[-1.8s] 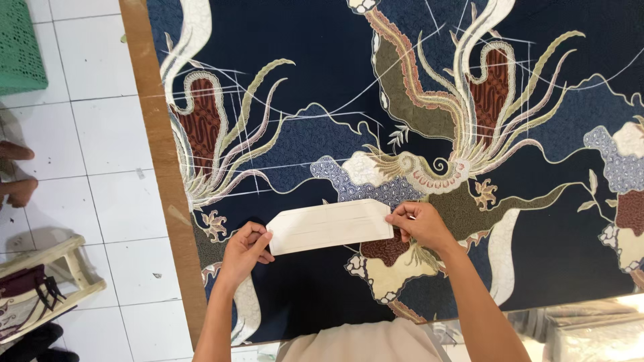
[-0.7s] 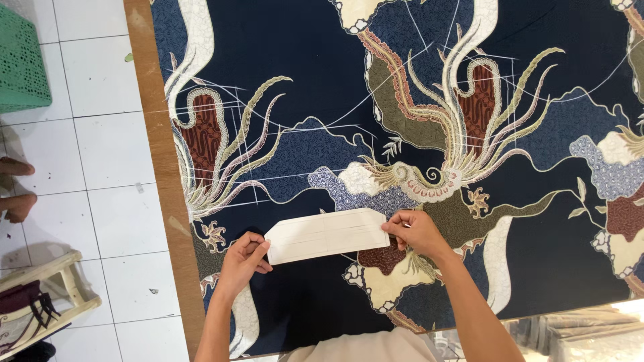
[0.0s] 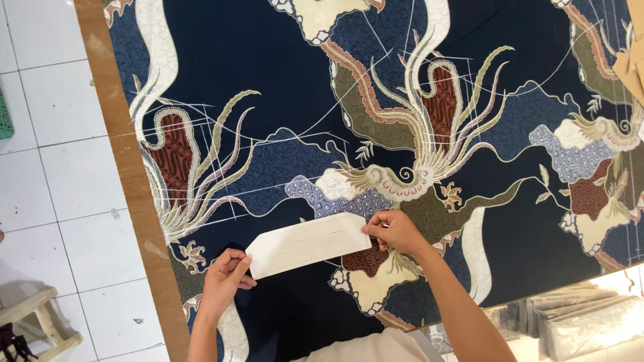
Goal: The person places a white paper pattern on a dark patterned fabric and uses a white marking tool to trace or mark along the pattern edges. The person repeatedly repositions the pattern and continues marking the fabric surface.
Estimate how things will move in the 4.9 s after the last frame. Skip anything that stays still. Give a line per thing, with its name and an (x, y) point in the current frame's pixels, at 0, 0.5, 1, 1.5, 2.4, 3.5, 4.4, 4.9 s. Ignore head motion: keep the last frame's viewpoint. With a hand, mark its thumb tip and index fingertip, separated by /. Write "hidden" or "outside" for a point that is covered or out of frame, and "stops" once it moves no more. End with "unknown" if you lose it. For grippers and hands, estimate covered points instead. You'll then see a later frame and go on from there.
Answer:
white paper pattern: (308, 244) (305, 245) (304, 247) (302, 248) (302, 247) (290, 205) stops
left hand: (248, 260)/(248, 261) (245, 259)/(245, 261) (244, 261)/(244, 263) (243, 262)/(243, 264) (244, 263)/(244, 263) (233, 221)/(229, 223) stops
right hand: (363, 230)/(368, 235) (360, 231)/(365, 235) (359, 233)/(365, 238) (358, 233)/(363, 238) (358, 233)/(363, 239) (347, 193)/(352, 195) stops

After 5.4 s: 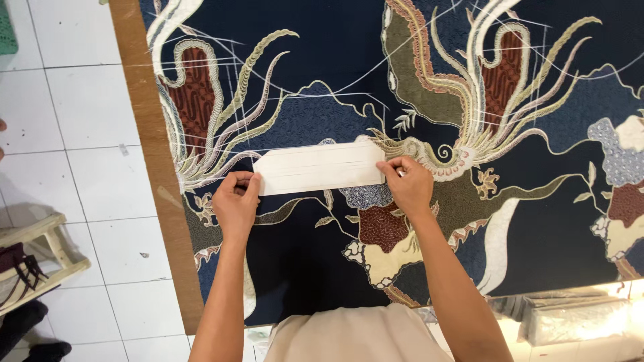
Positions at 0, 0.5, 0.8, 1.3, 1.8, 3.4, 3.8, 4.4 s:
white paper pattern: (320, 169) (321, 168) (322, 169) (323, 174) (306, 186) stops
small white marking chalk: (401, 173) (401, 172) (403, 173) (408, 182) hidden hidden hidden (349, 186)
left hand: (257, 174)/(255, 178) (259, 173)/(255, 177) (260, 175)/(257, 179) (252, 184)/(248, 185) (137, 252)/(147, 247) (151, 271)/(172, 269) (149, 269)/(166, 262) (134, 252)/(151, 250)
right hand: (380, 164)/(386, 169) (381, 164)/(387, 169) (382, 165)/(388, 169) (388, 172)/(394, 172) (401, 174)/(408, 176) (389, 155)/(397, 160) (417, 158)/(425, 161) (334, 180)/(330, 158)

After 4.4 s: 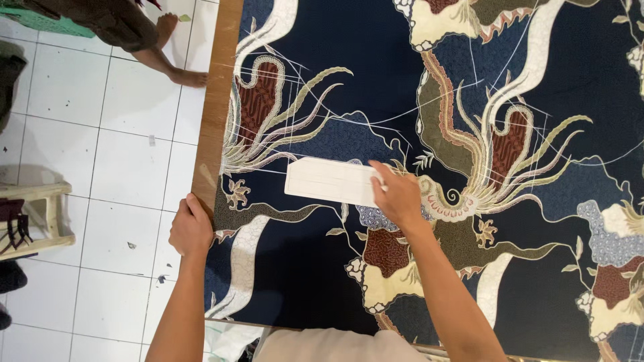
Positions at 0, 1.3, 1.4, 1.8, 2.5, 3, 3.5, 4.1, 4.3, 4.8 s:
small white marking chalk: (383, 187) (350, 120) (349, 119) (348, 118) (354, 149) (351, 153) (354, 121) (401, 141) (446, 197) (439, 204)
right hand: (374, 179)/(374, 163) (355, 120)/(353, 118) (353, 121)/(352, 119) (356, 123)/(351, 121) (360, 151)/(357, 149) (357, 155)/(354, 152) (361, 125)/(357, 123) (405, 147)/(403, 136) (450, 195)/(443, 190) (444, 207)/(439, 203)

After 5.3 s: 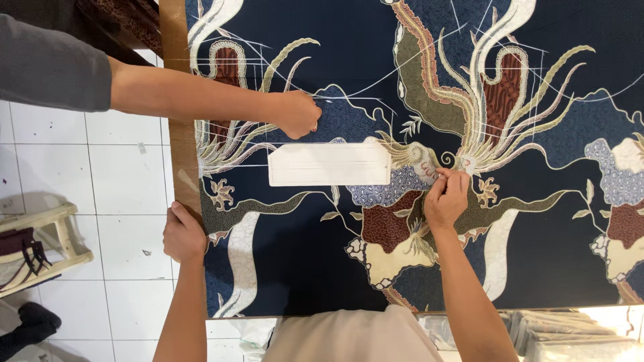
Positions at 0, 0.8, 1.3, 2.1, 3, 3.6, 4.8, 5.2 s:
small white marking chalk: hidden hidden hidden hidden (345, 133) (354, 135) (434, 180) (421, 173)
left hand: (175, 203)/(179, 206) (173, 204)/(179, 209) (172, 204)/(177, 209) (173, 201)/(178, 206) (178, 200)/(185, 206) (175, 201)/(180, 205) (177, 199)/(177, 200) (260, 173)/(256, 173)
right hand: (445, 175)/(439, 170) (443, 174)/(438, 170) (442, 175)/(437, 170) (445, 176)/(441, 170) (351, 136)/(347, 131) (359, 137)/(358, 133) (439, 174)/(431, 171) (407, 170)/(413, 174)

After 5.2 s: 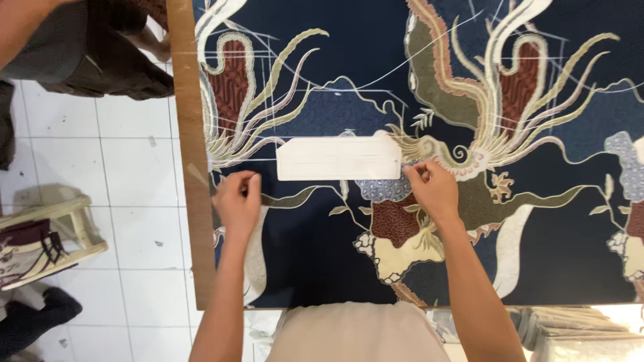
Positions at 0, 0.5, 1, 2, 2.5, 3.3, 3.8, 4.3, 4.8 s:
left hand: (255, 178)/(251, 178) (288, 169)/(282, 172) stops
right hand: (408, 171)/(415, 174) (399, 163)/(408, 167) (399, 163)/(406, 167) (399, 163)/(406, 167) (398, 162)/(406, 166) (358, 155)/(356, 130) stops

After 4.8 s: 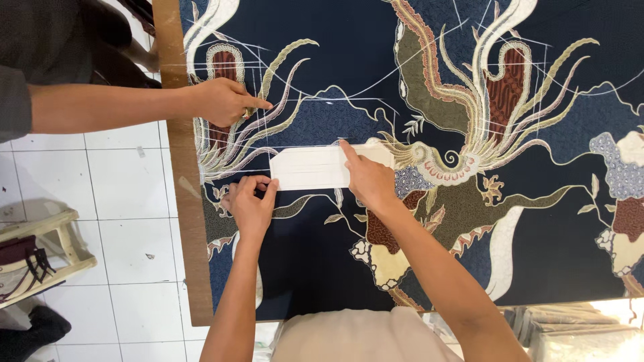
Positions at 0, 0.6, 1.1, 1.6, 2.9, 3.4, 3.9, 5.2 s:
left hand: (277, 183)/(271, 186) (275, 184)/(269, 187) (275, 183)/(267, 180) (277, 184)/(269, 178) (279, 183)/(273, 172) (279, 183)/(272, 171) (278, 183)/(272, 172) (276, 187)/(279, 174)
right hand: (347, 165)/(344, 140) (379, 167)/(395, 156) (388, 174)/(396, 179) (389, 171)/(395, 177) (390, 171)/(397, 177) (389, 171)/(396, 176) (388, 171)/(395, 178) (383, 172)/(391, 176)

